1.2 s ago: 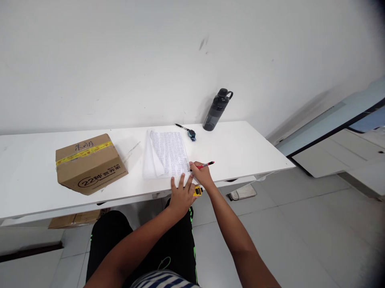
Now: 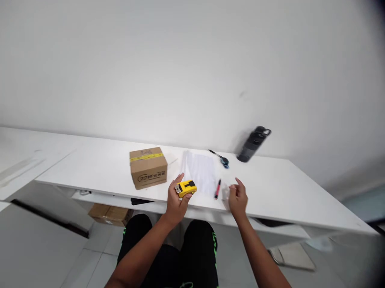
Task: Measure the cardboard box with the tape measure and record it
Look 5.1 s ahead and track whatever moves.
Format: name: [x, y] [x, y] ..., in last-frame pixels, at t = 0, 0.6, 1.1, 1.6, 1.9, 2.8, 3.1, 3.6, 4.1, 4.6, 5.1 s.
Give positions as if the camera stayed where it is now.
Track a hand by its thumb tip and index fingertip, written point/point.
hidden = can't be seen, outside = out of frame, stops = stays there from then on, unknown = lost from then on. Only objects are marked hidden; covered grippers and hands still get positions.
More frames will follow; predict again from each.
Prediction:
cardboard box with yellow tape: [149, 167] [147, 171] [153, 177] [152, 170] [151, 170] [156, 181] [155, 183] [159, 188] [163, 189] [164, 190] [167, 188]
yellow tape measure: [186, 188] [159, 165] [132, 158] [171, 156] [170, 154] [147, 151] [143, 155] [155, 165] [163, 189] [163, 193] [162, 208]
left hand: [189, 196]/[179, 178] [139, 170]/[130, 163] [136, 168]/[131, 161] [137, 167]/[130, 159] [136, 168]/[130, 159] [139, 159]/[137, 155] [139, 160]/[145, 160] [147, 162]/[150, 157] [154, 165]/[156, 164] [157, 167]/[158, 166] [157, 168]/[155, 168]
right hand: [229, 186]/[232, 178] [155, 169]/[161, 157] [130, 163]/[133, 154] [168, 160]/[171, 153] [166, 158]/[170, 152] [143, 152]/[148, 140] [140, 158]/[141, 150] [152, 168]/[155, 159] [160, 192]/[165, 175] [157, 199]/[162, 178] [148, 227]/[157, 194]

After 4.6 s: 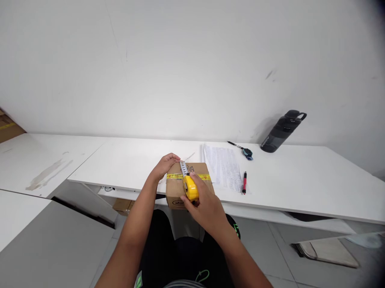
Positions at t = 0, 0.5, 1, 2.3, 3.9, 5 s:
cardboard box with yellow tape: [185, 184] [188, 181] [188, 181] [185, 168] [175, 181] [182, 177]
yellow tape measure: [191, 188] [192, 203] [191, 204] [209, 168] [194, 190] [204, 195]
left hand: [177, 161]/[178, 160] [178, 162]/[176, 162] [177, 162]/[174, 163] [167, 157]/[167, 158] [179, 196]/[167, 179] [185, 192]/[178, 176]
right hand: [185, 194]/[188, 172] [180, 221]/[185, 189] [179, 218]/[185, 187] [202, 169]/[204, 163] [185, 192]/[192, 177] [193, 197]/[201, 188]

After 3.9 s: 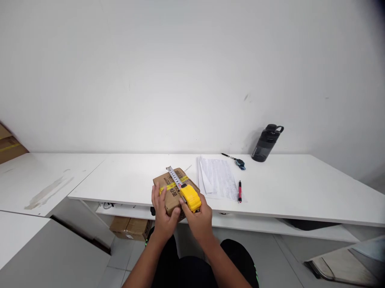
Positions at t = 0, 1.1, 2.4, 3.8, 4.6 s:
cardboard box with yellow tape: [174, 190] [184, 186] [183, 192] [189, 200] [187, 190]
yellow tape measure: [191, 198] [204, 202] [198, 176] [177, 176] [217, 185]
left hand: [178, 204]/[167, 189] [184, 201]/[176, 186] [170, 199]/[151, 177] [177, 185]/[168, 173] [177, 184]/[169, 172]
right hand: [182, 199]/[189, 186] [190, 204]/[197, 196] [193, 182]/[191, 172] [173, 182]/[174, 173] [212, 192]/[215, 181]

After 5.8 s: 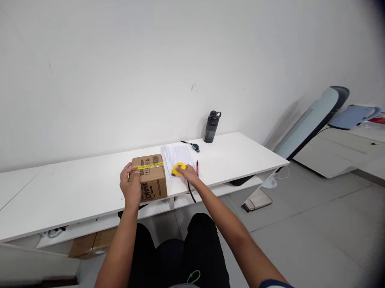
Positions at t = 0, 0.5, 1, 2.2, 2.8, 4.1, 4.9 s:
cardboard box with yellow tape: [150, 177] [131, 176] [116, 172] stops
red pen: [197, 168] [197, 169] [198, 170] [206, 166] [206, 166] [208, 165] [200, 167]
left hand: [138, 173]/[137, 170] [122, 181]/[124, 178] [194, 186]/[188, 177] [201, 188]/[198, 174] stops
right hand: [177, 166]/[180, 169] [195, 164]/[197, 161] [202, 167]/[199, 168] [197, 165]/[201, 171] [197, 165]/[201, 171] [200, 165]/[203, 171] [195, 164]/[193, 162]

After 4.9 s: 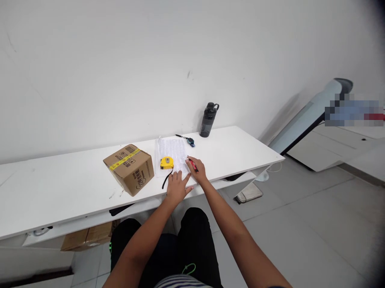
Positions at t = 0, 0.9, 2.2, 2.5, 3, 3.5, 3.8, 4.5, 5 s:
yellow tape measure: [167, 162] [151, 164] [141, 161] stops
red pen: [193, 165] [184, 169] [264, 220] [253, 200] [198, 177] [214, 189] [223, 191] [200, 212] [202, 213]
stack of white papers: [174, 157] [174, 157] [172, 183] [168, 180] [162, 190] [167, 197] [168, 197] [157, 203] [158, 196]
handwritten paper sheet: hidden hidden [227, 179] [220, 175] [225, 186] [217, 237] [210, 185] [187, 176] [177, 173]
left hand: [193, 187]/[190, 173] [157, 164]/[148, 160] [167, 189]/[166, 183] [200, 186]/[197, 171] [188, 192]/[192, 182] [189, 205]/[199, 193] [189, 215]/[200, 203] [173, 236]/[183, 227] [180, 225]/[187, 218]
right hand: [188, 161]/[187, 158] [178, 169]/[182, 161] [258, 206]/[256, 201] [246, 192]/[256, 185] [195, 172]/[196, 166] [205, 183]/[211, 176] [214, 182]/[214, 177] [185, 203]/[196, 186] [184, 198]/[187, 186]

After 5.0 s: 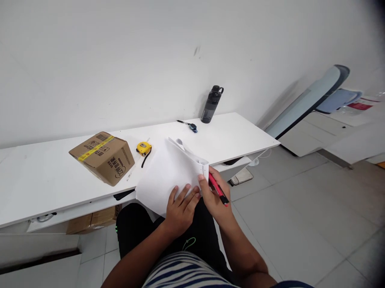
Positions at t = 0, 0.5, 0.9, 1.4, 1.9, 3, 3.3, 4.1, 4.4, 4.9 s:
red pen: [218, 189] [229, 187] [234, 182] [223, 180] [222, 184] [237, 184] [235, 186] [203, 130] [188, 128] [176, 156]
stack of white papers: [168, 178] [172, 176] [181, 179] [185, 184] [187, 185] [191, 201] [194, 196] [173, 256] [161, 263] [167, 230]
handwritten paper sheet: [189, 154] hidden hidden hidden hidden hidden hidden [180, 154] [178, 156] [170, 152]
left hand: [192, 203]/[200, 196] [195, 203]/[202, 197] [200, 190]/[204, 175] [200, 180]/[179, 180] [202, 184]/[179, 184] [196, 184]/[199, 167] [196, 181]/[204, 170] [132, 255]/[134, 253] [112, 262]/[112, 264] [135, 197]/[139, 197]
right hand: [199, 177]/[200, 166] [206, 175]/[202, 169] [213, 171]/[205, 167] [204, 181]/[204, 167] [202, 183]/[199, 170] [211, 174]/[206, 177] [208, 174]/[203, 176] [196, 124]/[193, 128] [183, 128]/[186, 125] [169, 159]/[168, 150]

